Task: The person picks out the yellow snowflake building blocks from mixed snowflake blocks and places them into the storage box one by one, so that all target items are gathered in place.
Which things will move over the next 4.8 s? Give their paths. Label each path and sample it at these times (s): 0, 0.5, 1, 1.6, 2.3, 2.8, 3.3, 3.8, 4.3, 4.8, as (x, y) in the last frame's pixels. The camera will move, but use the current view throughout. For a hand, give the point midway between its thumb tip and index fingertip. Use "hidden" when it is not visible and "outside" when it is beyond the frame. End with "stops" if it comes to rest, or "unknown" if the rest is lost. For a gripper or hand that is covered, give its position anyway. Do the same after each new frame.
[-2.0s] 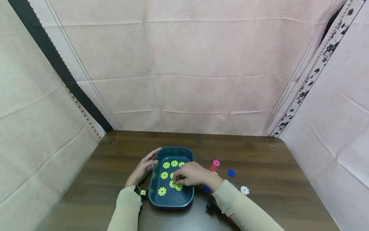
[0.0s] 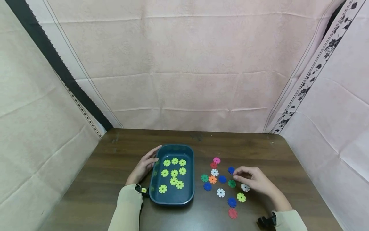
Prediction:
yellow snowflake block: (241, 198) (241, 198) (241, 197) (243, 199) (242, 189) (230, 184) (205, 177) (183, 183) (178, 193) (178, 195)
right hand: (234, 177) (248, 194) (243, 197) (244, 198) (245, 189) (232, 183) (207, 174) (181, 180) (175, 190) (172, 190)

